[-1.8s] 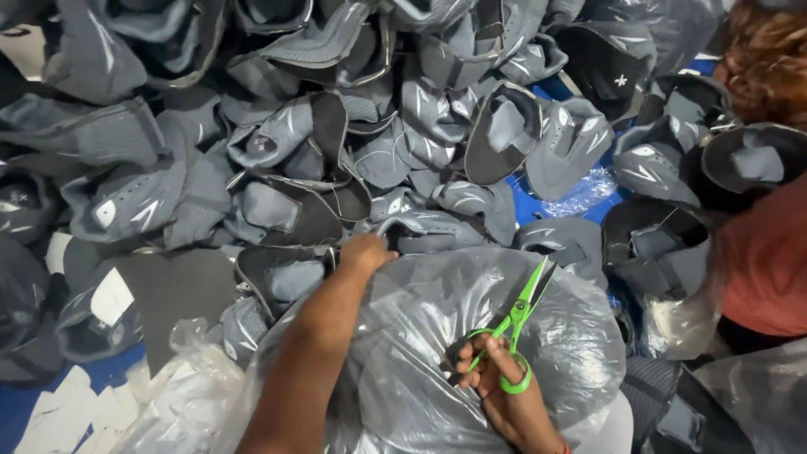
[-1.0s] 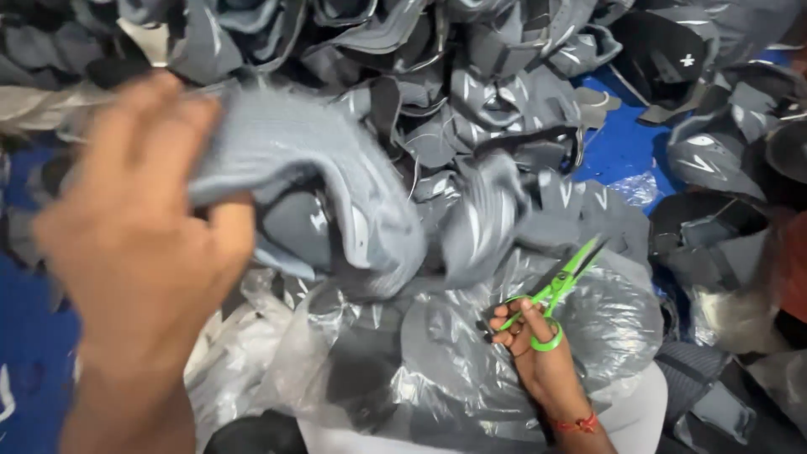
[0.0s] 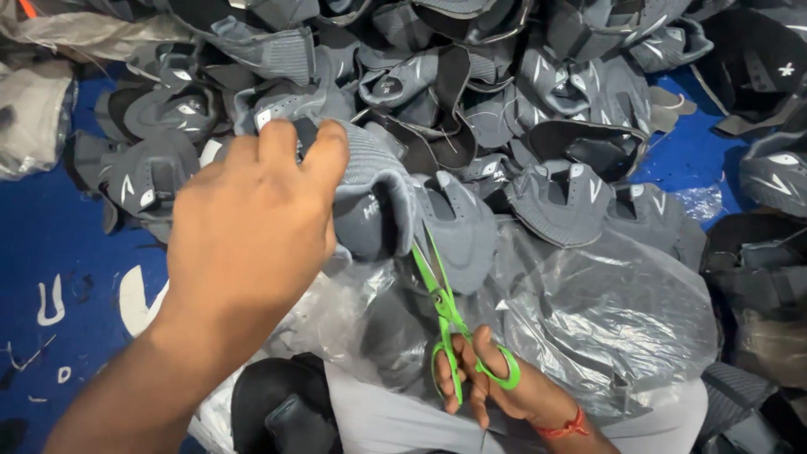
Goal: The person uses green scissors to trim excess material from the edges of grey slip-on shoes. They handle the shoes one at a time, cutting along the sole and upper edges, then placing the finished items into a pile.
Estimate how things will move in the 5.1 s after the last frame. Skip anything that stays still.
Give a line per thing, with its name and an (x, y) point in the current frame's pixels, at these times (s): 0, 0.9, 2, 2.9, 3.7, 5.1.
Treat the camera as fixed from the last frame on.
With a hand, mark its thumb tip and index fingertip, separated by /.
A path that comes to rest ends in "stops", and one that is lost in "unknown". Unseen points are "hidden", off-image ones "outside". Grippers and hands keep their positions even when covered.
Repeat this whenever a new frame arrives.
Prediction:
green scissors: (446, 309) (454, 346) (692, 368) (575, 268) (597, 278) hidden
grey shoe upper: (359, 195) (320, 212) (357, 215) (491, 282) (506, 304) (523, 306)
left hand: (306, 181)/(324, 128) (229, 201)/(283, 134) (287, 180)/(282, 124) (453, 194)/(465, 154) (478, 273)/(480, 275) (487, 307)/(490, 314)
right hand: (491, 327)/(446, 382) (507, 364)/(468, 420) (568, 330)/(581, 317) (525, 315)/(527, 284) (539, 312)/(536, 291) unknown

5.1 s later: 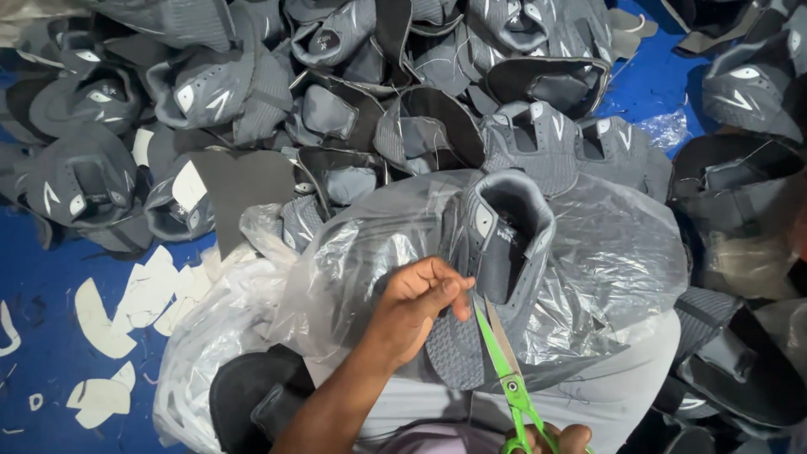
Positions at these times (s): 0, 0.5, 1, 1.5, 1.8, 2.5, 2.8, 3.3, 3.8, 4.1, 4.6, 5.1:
green scissors: hidden hidden (576, 380) (552, 390) (535, 396) (533, 382) (527, 382) (524, 378) (526, 338) (514, 325) stops
grey shoe upper: (492, 277) (493, 270) (504, 266) (496, 269) (492, 267) (494, 267) (497, 269) (502, 268) (498, 269) stops
left hand: (454, 284)/(459, 290) (455, 277)/(469, 283) (513, 330)/(509, 285) (509, 297)/(499, 293) (505, 293)/(494, 287) (503, 294)/(493, 288) (503, 294)/(495, 290) (397, 204)/(382, 188) (486, 214)/(464, 182) (467, 221)/(476, 192) stops

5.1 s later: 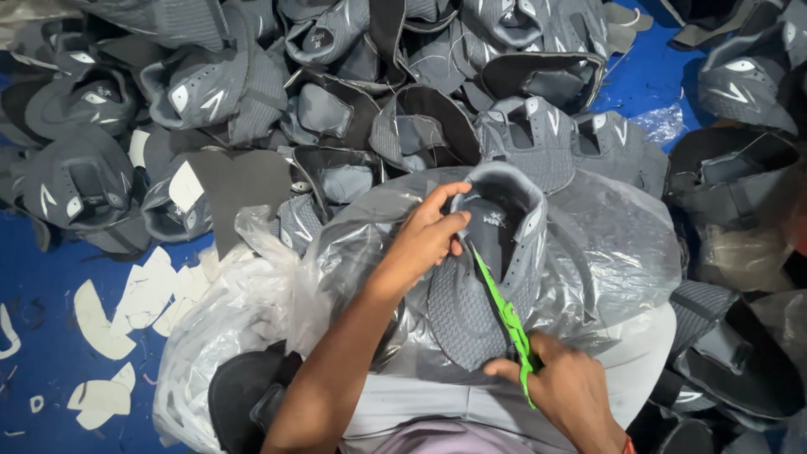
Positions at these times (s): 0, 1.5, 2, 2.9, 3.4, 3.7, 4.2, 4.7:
green scissors: (508, 315) (590, 317) (549, 321) (504, 309) (520, 316) (521, 318) (517, 310) (518, 310)
grey shoe upper: (487, 265) (485, 260) (493, 222) (457, 256) stops
left hand: (465, 219)/(470, 192) (510, 380)/(513, 293) (396, 247)/(405, 227) (420, 274)/(420, 242) (432, 278)/(421, 238) (426, 280)/(421, 240) (424, 281)/(419, 240) (427, 281)/(423, 246)
right hand: (488, 369)/(533, 360) (616, 387)/(565, 390) (531, 374)/(532, 374) (493, 365)/(511, 375) (521, 364)/(567, 345) (526, 366)/(569, 344) (522, 350)/(567, 325) (521, 353)/(565, 330)

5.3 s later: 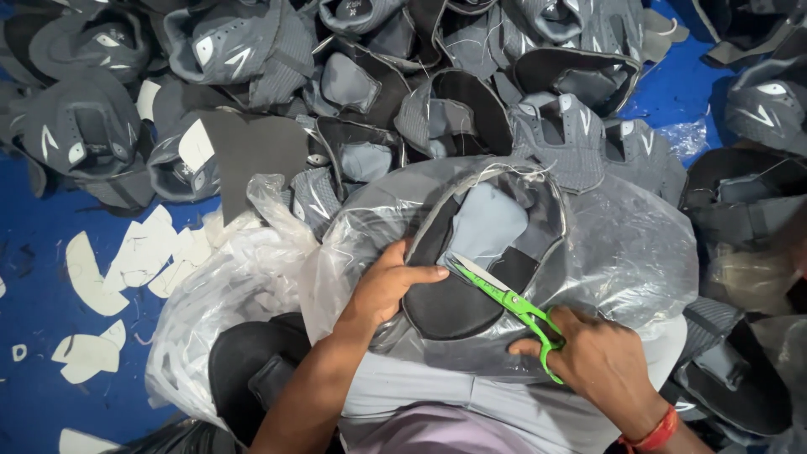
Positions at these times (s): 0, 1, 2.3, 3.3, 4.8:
green scissors: (517, 305) (669, 320) (631, 242) (509, 305) (559, 254)
grey shoe upper: (482, 250) (322, 96) (467, 241) (424, 197) (439, 327)
left hand: (442, 273)/(442, 245) (346, 181)/(316, 113) (433, 270)/(447, 238) (420, 251)/(427, 210) (438, 265)/(445, 222)
right hand: (517, 348)/(562, 331) (576, 316)/(585, 324) (535, 268)/(554, 257) (493, 354)/(534, 348) (495, 276)/(521, 265)

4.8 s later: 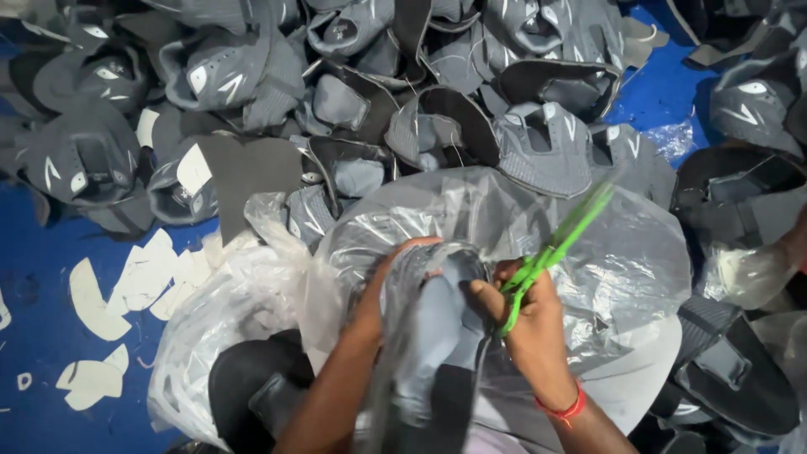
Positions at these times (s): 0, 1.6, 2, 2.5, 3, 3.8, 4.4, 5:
green scissors: (542, 262) (528, 214) (615, 233) (585, 241) (506, 272) (518, 256) (612, 212) (529, 282)
grey shoe upper: (441, 129) (441, 129) (436, 131) (458, 152) (414, 203) (364, 214) (460, 258) (397, 225)
left hand: (423, 279)/(429, 237) (627, 233)/(652, 203) (493, 115)/(456, 140) (419, 210)/(424, 184) (384, 233)/(389, 207) (335, 265)/(323, 216) (407, 295)/(414, 278) (389, 258)/(384, 232)
right hand: (482, 287)/(507, 275) (510, 251)/(517, 260) (571, 248)/(553, 252) (543, 267)/(536, 264) (565, 281)/(493, 334) (581, 296)/(489, 317) (554, 254)/(561, 255) (530, 314)/(565, 299)

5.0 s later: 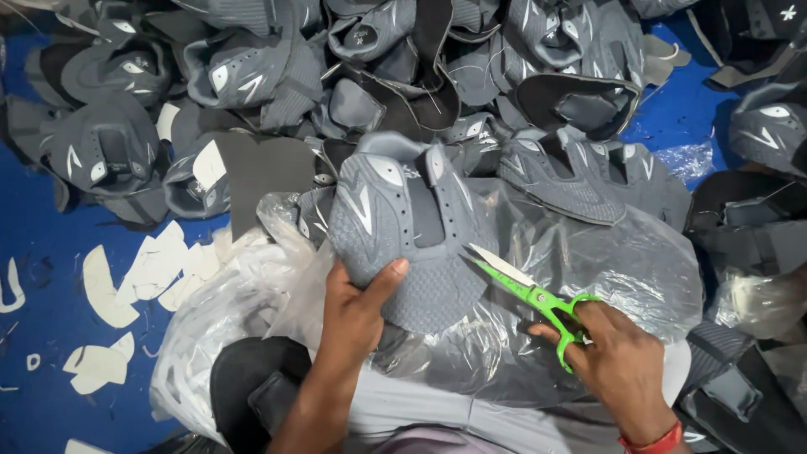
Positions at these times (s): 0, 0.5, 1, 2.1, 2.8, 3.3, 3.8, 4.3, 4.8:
green scissors: (540, 299) (531, 301) (523, 306) (502, 308) (501, 309) (555, 274) (584, 307) (497, 349) (502, 341)
grey shoe upper: (410, 233) (421, 254) (421, 263) (437, 241) (433, 240) (450, 237) (435, 250) (443, 229) (450, 246)
left hand: (401, 266)/(397, 239) (408, 274)/(407, 239) (406, 277)/(399, 240) (426, 275)/(419, 246) (425, 275)/(415, 246) (450, 309)/(451, 295) (397, 272)/(395, 243) (402, 279)/(398, 236) (413, 286)/(417, 248)
right hand: (539, 332)/(575, 318) (536, 328)/(574, 323) (534, 331)/(565, 325) (493, 346)/(536, 335) (495, 342)/(536, 342) (499, 299)/(527, 292) (551, 345)/(550, 351) (503, 428)/(516, 403) (492, 400)/(531, 379)

